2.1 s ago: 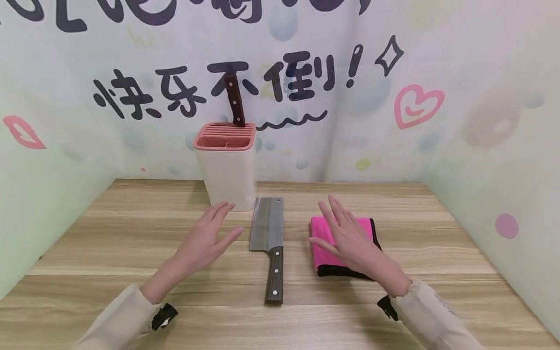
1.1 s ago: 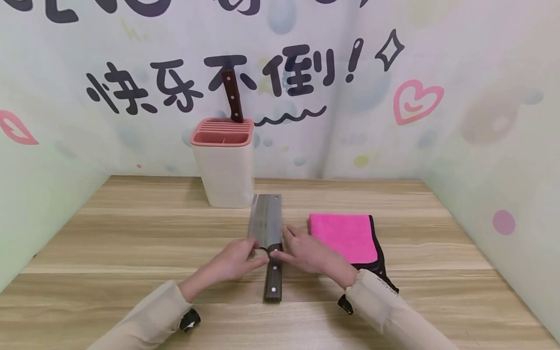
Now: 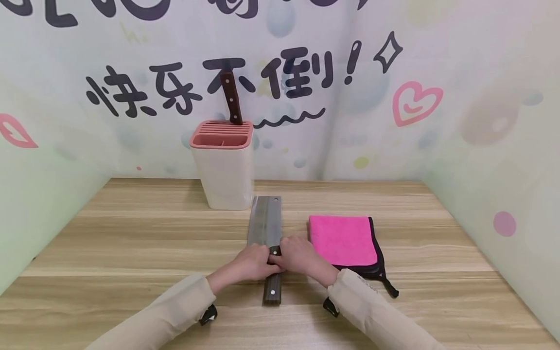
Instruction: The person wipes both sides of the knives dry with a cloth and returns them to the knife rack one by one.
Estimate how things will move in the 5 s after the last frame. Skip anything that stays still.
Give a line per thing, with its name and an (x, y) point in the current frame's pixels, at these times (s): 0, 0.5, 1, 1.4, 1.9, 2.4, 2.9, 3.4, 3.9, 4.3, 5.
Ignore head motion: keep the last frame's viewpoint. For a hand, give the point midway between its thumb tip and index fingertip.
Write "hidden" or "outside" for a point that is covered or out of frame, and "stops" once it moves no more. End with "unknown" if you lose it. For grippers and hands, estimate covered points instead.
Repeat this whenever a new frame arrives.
steel cleaver with dark handle: (267, 234) (267, 234) (269, 232) (267, 230) (268, 231) (271, 222) (278, 216) (281, 213) (283, 213) (281, 217) (273, 221)
left hand: (274, 269) (275, 270) (273, 264) (281, 260) (282, 263) (280, 257) (283, 258) (291, 245) (288, 243) (285, 250) (272, 253)
right hand: (275, 256) (275, 258) (273, 256) (273, 246) (272, 251) (279, 233) (282, 231) (285, 228) (284, 224) (283, 231) (310, 251)

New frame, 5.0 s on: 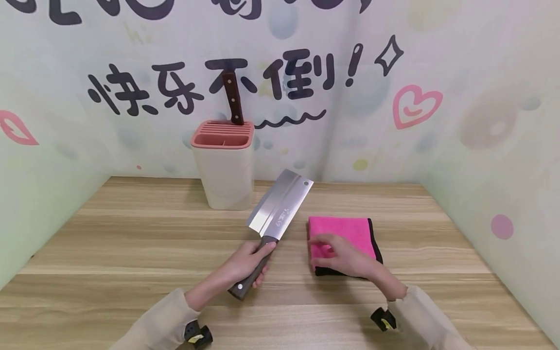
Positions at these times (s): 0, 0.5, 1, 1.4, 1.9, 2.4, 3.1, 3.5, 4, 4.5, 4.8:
pink cloth with black trim: (343, 241) (342, 242) (338, 235) (332, 227) (323, 208) (304, 222) (307, 222) (311, 218) (324, 207) (338, 198) (343, 194)
left hand: (272, 253) (267, 251) (267, 251) (268, 251) (271, 253) (277, 256) (281, 256) (283, 261) (279, 262) (276, 263) (273, 261)
right hand: (309, 251) (335, 256) (339, 241) (341, 228) (326, 206) (296, 223) (290, 230) (294, 228) (307, 212) (320, 200) (326, 195)

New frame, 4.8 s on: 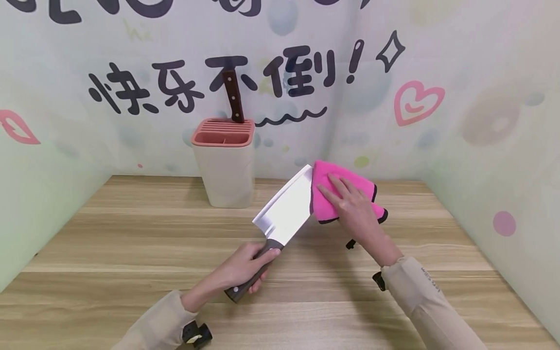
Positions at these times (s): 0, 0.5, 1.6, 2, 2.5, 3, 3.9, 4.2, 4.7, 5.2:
steel cleaver with dark handle: (281, 221) (282, 220) (268, 218) (267, 218) (271, 219) (278, 218) stops
pink cloth with black trim: (344, 192) (345, 196) (313, 217) (311, 218) (317, 213) (329, 205) (347, 197) (347, 197) (345, 200) (329, 204)
right hand: (327, 193) (324, 198) (294, 227) (294, 230) (299, 224) (310, 211) (325, 200) (326, 199) (322, 202) (309, 209)

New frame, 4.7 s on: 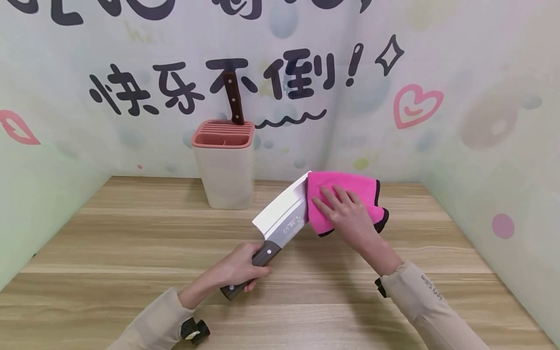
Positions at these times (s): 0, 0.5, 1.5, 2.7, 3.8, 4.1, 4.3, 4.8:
steel cleaver with dark handle: (282, 222) (280, 222) (266, 222) (274, 220) (280, 218) stops
pink cloth with black trim: (344, 201) (329, 206) (304, 214) (318, 206) (343, 194) (344, 194) (345, 194) (339, 198)
right hand: (322, 204) (309, 211) (289, 227) (301, 214) (323, 196) (324, 195) (324, 195) (317, 200)

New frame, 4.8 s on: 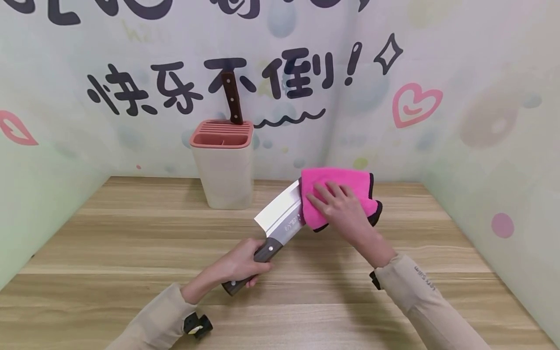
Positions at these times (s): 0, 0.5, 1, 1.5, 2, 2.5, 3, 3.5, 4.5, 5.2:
steel cleaver with dark handle: (282, 220) (279, 221) (268, 225) (268, 249) (266, 227) (272, 222) (280, 222) stops
pink cloth with black trim: (338, 197) (324, 205) (307, 213) (300, 217) (303, 215) (316, 207) (331, 201) (340, 197) (345, 196) (329, 204)
right hand: (316, 200) (303, 211) (291, 223) (284, 231) (288, 226) (298, 214) (311, 205) (320, 199) (323, 197) (307, 208)

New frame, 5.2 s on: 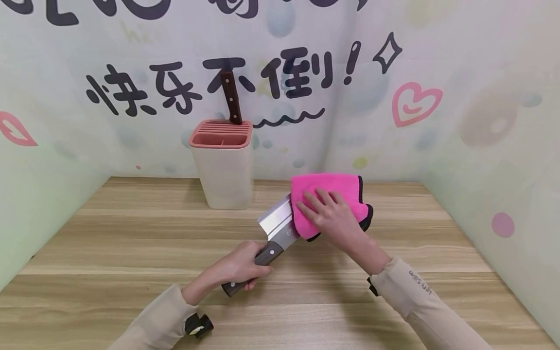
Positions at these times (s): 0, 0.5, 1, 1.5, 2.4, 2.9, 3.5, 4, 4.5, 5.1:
steel cleaver with dark handle: (281, 226) (273, 228) (268, 252) (265, 257) (268, 231) (279, 229) (285, 228) (285, 228) (282, 228) (271, 231)
pink cloth with black trim: (328, 204) (313, 211) (302, 216) (296, 218) (303, 210) (322, 202) (337, 195) (340, 196) (329, 201) (310, 211)
right hand: (307, 207) (294, 219) (283, 228) (278, 232) (286, 220) (304, 205) (316, 196) (317, 196) (306, 202) (290, 218)

